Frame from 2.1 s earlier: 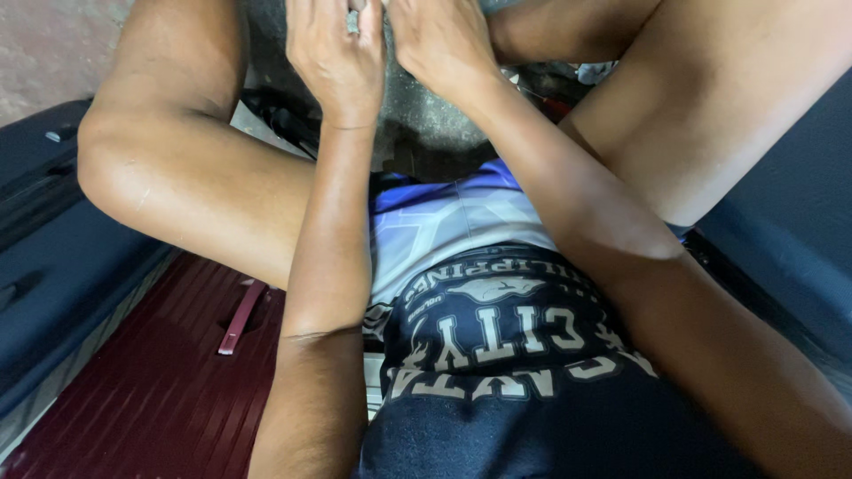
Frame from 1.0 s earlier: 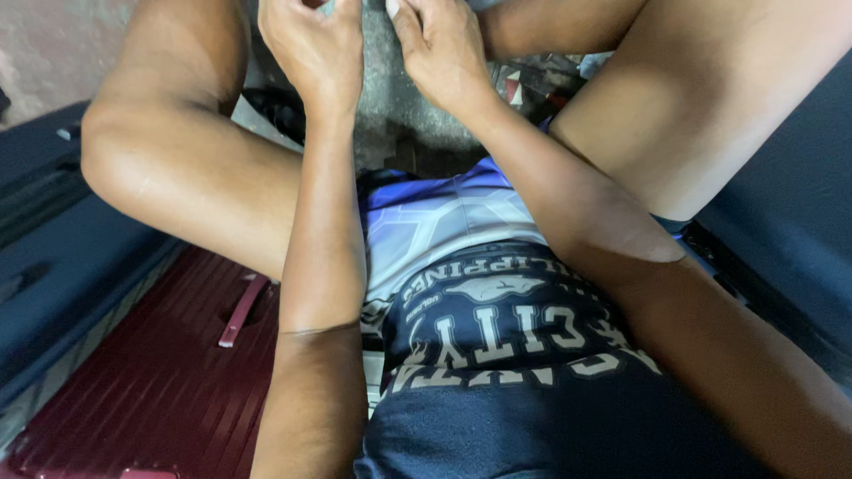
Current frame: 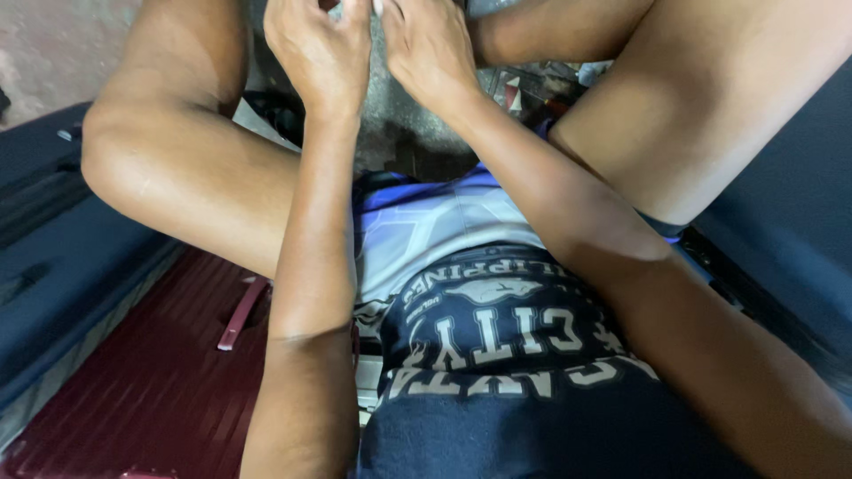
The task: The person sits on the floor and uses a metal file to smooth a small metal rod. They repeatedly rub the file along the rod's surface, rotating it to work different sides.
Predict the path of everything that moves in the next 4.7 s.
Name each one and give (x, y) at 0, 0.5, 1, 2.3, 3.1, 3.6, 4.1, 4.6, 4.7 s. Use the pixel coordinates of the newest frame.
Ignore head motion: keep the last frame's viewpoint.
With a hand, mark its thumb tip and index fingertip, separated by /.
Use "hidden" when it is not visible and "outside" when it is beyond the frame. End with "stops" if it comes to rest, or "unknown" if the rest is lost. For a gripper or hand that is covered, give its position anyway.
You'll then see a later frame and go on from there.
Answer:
grey metal file: hidden outside hidden (398, 15) (394, 13) (392, 11) outside outside outside
left hand: outside outside outside outside/(336, 17) unknown
right hand: (385, 12)/(390, 2) outside outside/(400, 7) (401, 27)/(409, 11) (396, 16)/(406, 20) (395, 5)/outside outside/(397, 3) outside outside

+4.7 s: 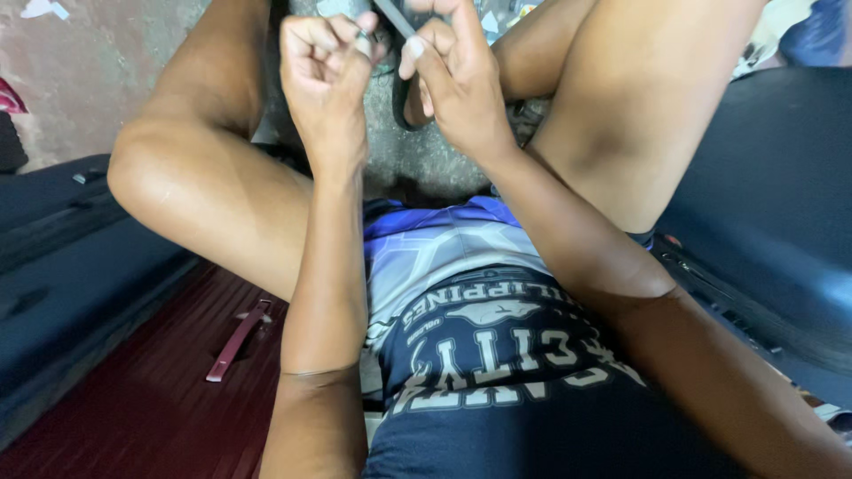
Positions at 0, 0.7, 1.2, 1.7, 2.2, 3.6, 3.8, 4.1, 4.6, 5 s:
grey metal file: (393, 16) (421, 23) (324, 46) (334, 47) (344, 49) (358, 64) (359, 58) (349, 50) (354, 54) (361, 62)
small metal rod: (362, 35) (445, 91) hidden hidden hidden hidden hidden (349, 108) (373, 102) (375, 107)
left hand: (364, 41)/(333, 50) (439, 96)/(389, 95) (340, 83)/(366, 70) (265, 83)/(288, 111) (363, 86)/(376, 50) (346, 153)/(350, 50) (349, 156)/(349, 51) (342, 139)/(342, 39) (341, 141)/(346, 40) (340, 143)/(354, 42)
right hand: (419, 47)/(420, 18) (467, 84)/(459, 68) (443, 116)/(430, 123) (463, 120)/(451, 107) (518, 57)/(503, 38) (367, 98)/(355, 97) (355, 83)/(344, 78) (376, 110)/(363, 102) (395, 107)/(395, 89) (394, 113)/(394, 98)

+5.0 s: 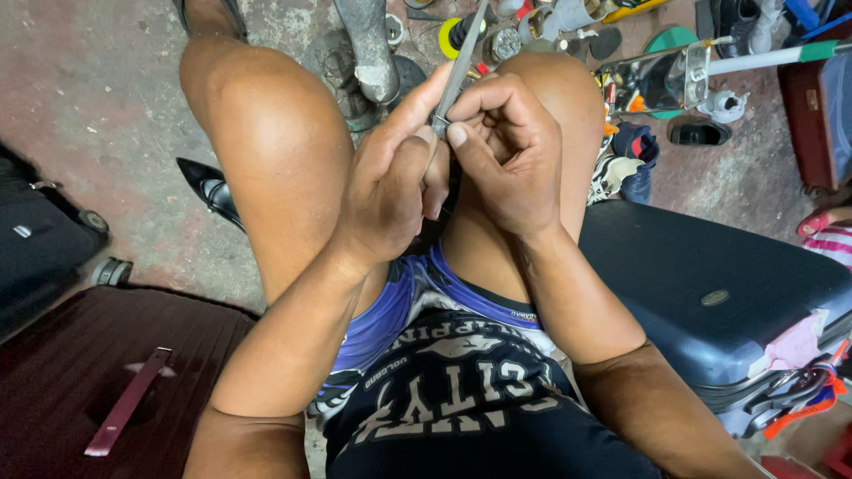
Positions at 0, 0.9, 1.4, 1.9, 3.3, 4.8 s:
grey metal file: (457, 80) (456, 85) (451, 84) (442, 97) (446, 93) (430, 98)
left hand: (418, 136)/(448, 65) (422, 140)/(448, 71) (419, 140)/(445, 68) (411, 141)/(444, 74) (414, 148)/(443, 73) (408, 149)/(427, 70)
right hand: (454, 129)/(461, 116) (464, 101)/(468, 104) (468, 91)/(466, 93) (459, 124)/(460, 114) (457, 126)/(463, 114) (437, 93)/(437, 97)

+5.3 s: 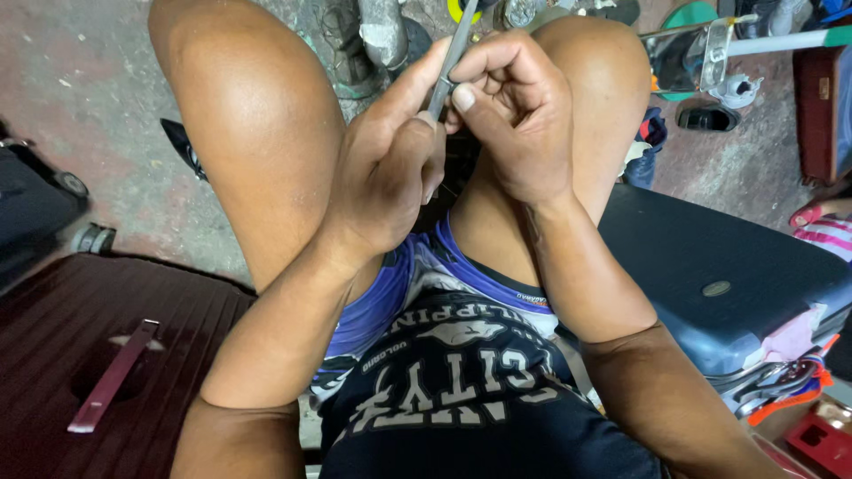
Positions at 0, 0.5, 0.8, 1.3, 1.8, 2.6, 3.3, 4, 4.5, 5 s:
small metal rod: (447, 82) (451, 91) (444, 106) (449, 97) (455, 89) (456, 85) (457, 82) (471, 57) (462, 69) (454, 79)
left hand: (419, 127)/(447, 40) (421, 135)/(452, 38) (432, 127)/(453, 39) (425, 125)/(453, 40) (426, 126)/(454, 44) (439, 124)/(456, 44) (427, 123)/(459, 34) (429, 131)/(459, 40) (428, 131)/(452, 44) (431, 124)/(455, 45)
right hand: (462, 93)/(468, 77) (461, 98)/(470, 88) (462, 91)/(470, 89) (465, 78)/(473, 76) (464, 104)/(475, 92) (459, 82)/(467, 72) (465, 98)/(479, 82) (470, 91)/(478, 81) (464, 82)/(467, 82) (457, 110)/(461, 101)

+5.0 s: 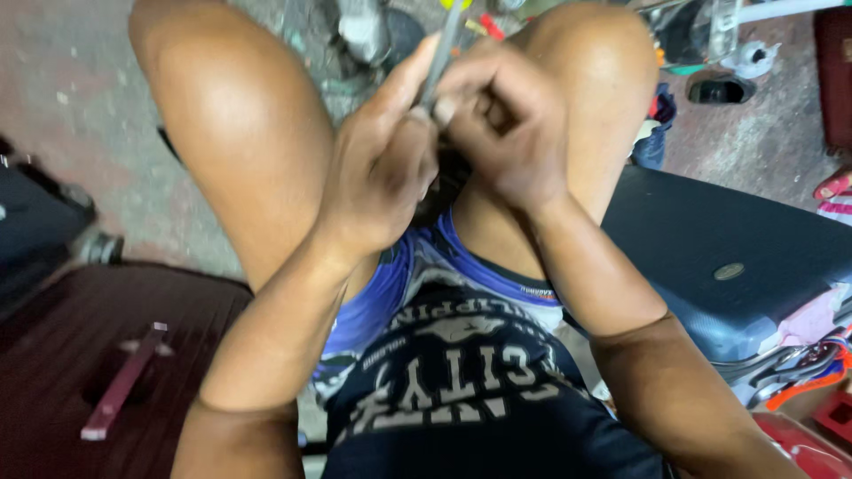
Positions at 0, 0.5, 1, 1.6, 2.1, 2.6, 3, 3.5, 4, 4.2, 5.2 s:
small metal rod: (439, 67) (432, 78) (433, 83) (435, 88) (437, 83) (458, 52) (448, 67) (436, 84) (437, 82) (455, 50) (440, 83)
right hand: (445, 99)/(448, 90) (454, 85)/(457, 79) (449, 71)/(450, 71) (453, 97)/(453, 90) (453, 92)/(460, 82) (456, 82)/(464, 71) (437, 71)/(447, 67) (441, 97)/(452, 84) (448, 91)/(452, 78) (460, 78)/(465, 72) (456, 90)/(463, 75)

